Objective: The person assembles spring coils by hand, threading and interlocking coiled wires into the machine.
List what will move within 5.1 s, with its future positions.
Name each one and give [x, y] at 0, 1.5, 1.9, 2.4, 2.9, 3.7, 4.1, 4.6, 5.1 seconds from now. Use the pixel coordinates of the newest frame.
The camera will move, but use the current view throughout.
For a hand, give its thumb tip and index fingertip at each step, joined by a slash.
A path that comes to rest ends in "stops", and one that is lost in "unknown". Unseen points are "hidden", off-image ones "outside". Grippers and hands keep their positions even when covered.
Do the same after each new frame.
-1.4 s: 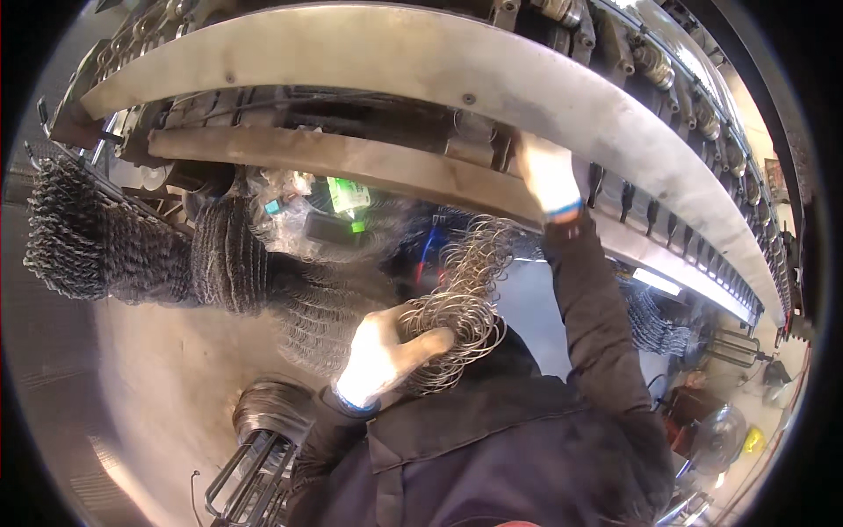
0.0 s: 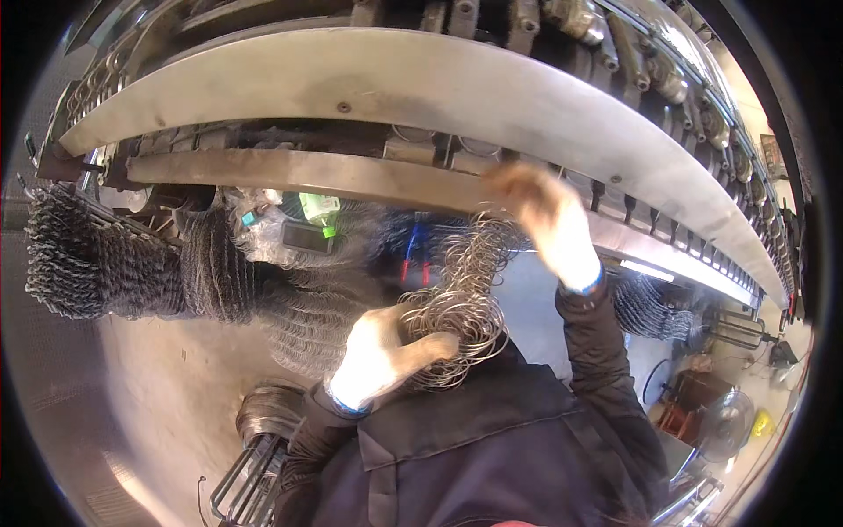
bundle of steel coil springs: [461, 306] [566, 319] [597, 326] [609, 324] [642, 324] [671, 329] [674, 332] [684, 329] [700, 337]
left hand: [459, 341]/[437, 322] [560, 344]/[543, 321] [598, 346]/[573, 323] [609, 342]/[591, 325] [647, 355]/[625, 331] [668, 340]/[651, 342] [673, 349]/[655, 349] [684, 345]/[671, 339] [701, 353]/[685, 348]
right hand: [509, 213]/[499, 191] [606, 263]/[599, 244] [629, 196]/[633, 179] [644, 274]/[641, 259] [664, 283]/[658, 267] [683, 303]/[682, 289] [685, 231]/[689, 217] [708, 280]/[710, 270] [706, 318]/[704, 304]

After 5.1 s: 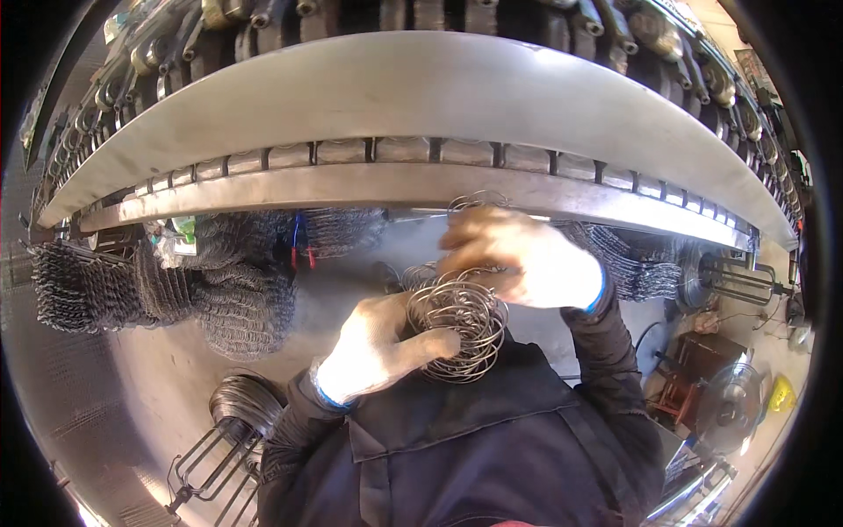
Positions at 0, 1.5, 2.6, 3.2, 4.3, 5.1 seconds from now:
bundle of steel coil springs: [461, 310] [585, 307] [634, 299] [665, 300] [708, 289] [724, 293]
left hand: [454, 344]/[436, 329] [577, 325]/[560, 314] [628, 341]/[598, 328] [667, 330]/[641, 320] [710, 319]/[697, 303] [729, 307]/[716, 296]
right hand: [483, 270]/[464, 244] [605, 264]/[590, 252] [659, 183]/[660, 170] [683, 215]/[681, 199] [709, 238]/[704, 226] [728, 278]/[723, 261]

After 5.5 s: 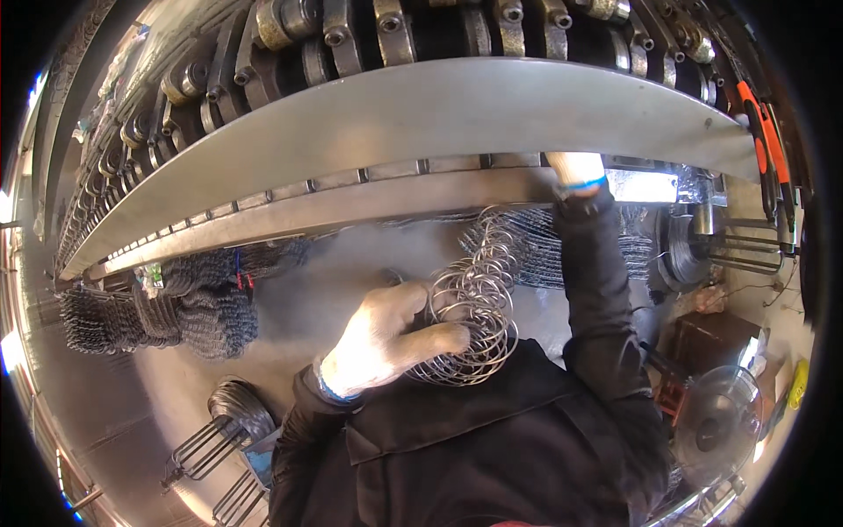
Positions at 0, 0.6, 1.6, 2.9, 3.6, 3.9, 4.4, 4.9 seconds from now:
bundle of steel coil springs: [474, 306] [490, 313] [282, 341] [323, 335] [386, 331] [398, 348] [403, 353] [400, 356]
left hand: [462, 340]/[449, 321] [478, 341]/[464, 325] [275, 355]/[280, 341] [311, 342]/[319, 328] [357, 344]/[372, 329] [384, 352]/[391, 342] [406, 360]/[404, 349] [404, 367]/[404, 353]
right hand: [542, 134]/[538, 119] [590, 145]/[588, 128] [512, 150]/[534, 137] [383, 175]/[388, 164] [364, 196]/[372, 175] [356, 194]/[368, 174] [348, 196]/[360, 176] [348, 193]/[361, 176]

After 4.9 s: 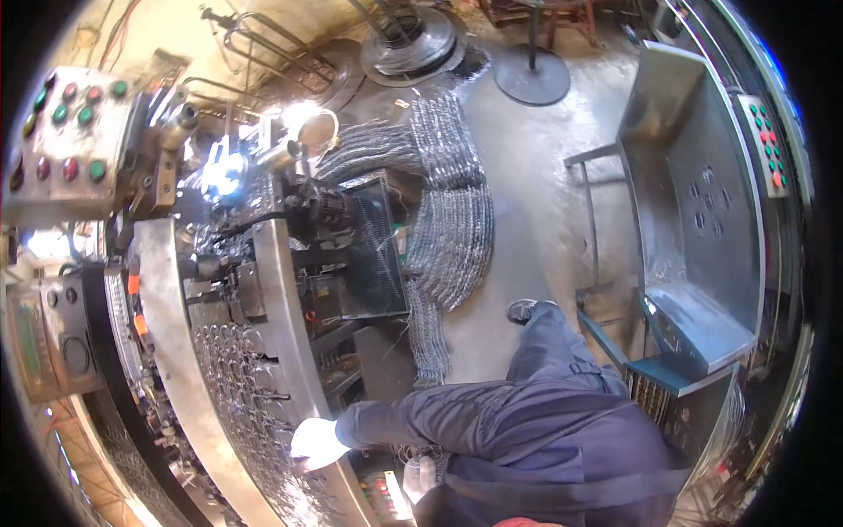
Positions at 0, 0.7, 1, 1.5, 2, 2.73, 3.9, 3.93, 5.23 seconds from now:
bundle of steel coil springs: [424, 461] [445, 480] outside outside outside outside outside outside outside
left hand: [433, 461]/[430, 453] [455, 505]/[449, 498] outside outside outside outside outside outside outside
right hand: [304, 470]/[305, 456] [305, 462]/[300, 444] outside/[366, 519] outside outside outside outside outside outside

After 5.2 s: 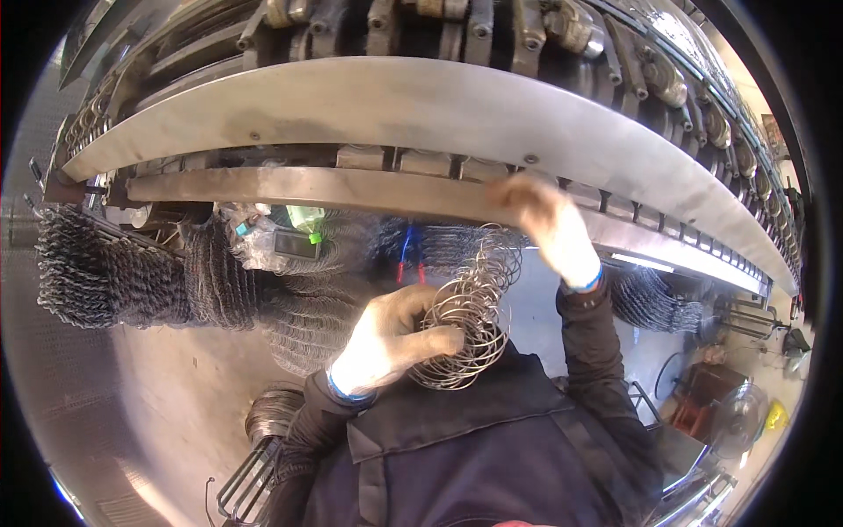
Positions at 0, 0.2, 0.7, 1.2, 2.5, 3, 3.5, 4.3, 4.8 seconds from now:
bundle of steel coil springs: [469, 316] [482, 323] [538, 325] [578, 331] [615, 358] [629, 336] [669, 326] [693, 317] [706, 320]
left hand: [460, 335]/[459, 311] [478, 337]/[473, 310] [528, 340]/[526, 309] [567, 338]/[561, 321] [608, 337]/[600, 332] [623, 356]/[612, 354] [667, 340]/[653, 335] [694, 336]/[683, 329] [713, 333]/[702, 326]
right hand: [513, 224]/[500, 204] [522, 257]/[505, 233] [565, 256]/[551, 235] [611, 189]/[612, 170] [617, 316]/[604, 303] [656, 249]/[656, 232] [676, 303]/[667, 286] [694, 272]/[690, 259] [708, 296]/[701, 284]

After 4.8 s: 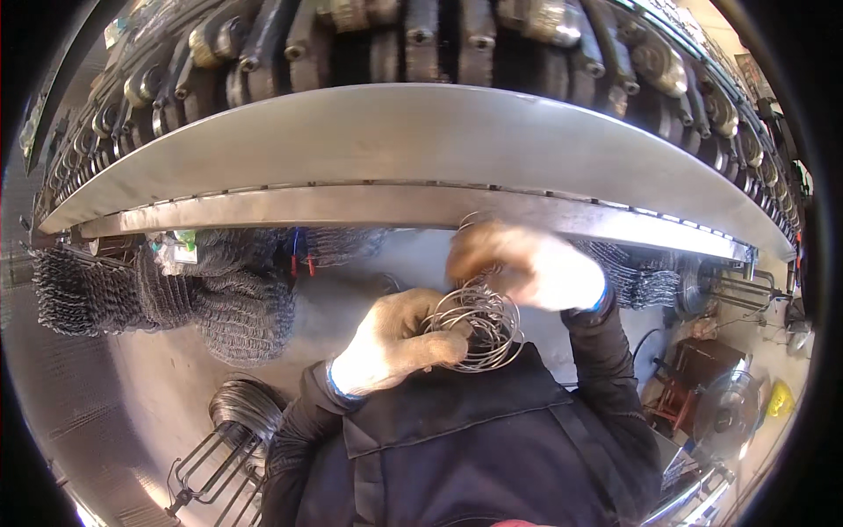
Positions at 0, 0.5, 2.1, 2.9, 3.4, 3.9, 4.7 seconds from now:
bundle of steel coil springs: [474, 316] [531, 313] [608, 319] [639, 327] [665, 316] [680, 310] [703, 309]
left hand: [462, 345]/[462, 328] [525, 349]/[512, 334] [603, 335]/[597, 329] [631, 331]/[622, 330] [655, 319]/[649, 319] [671, 313]/[665, 311] [699, 307]/[694, 309]
right hand: [492, 271]/[475, 252] [565, 198]/[561, 182] [627, 269]/[611, 248] [652, 296]/[634, 281] [653, 189]/[656, 173] [672, 220]/[669, 206] [691, 210]/[694, 200]

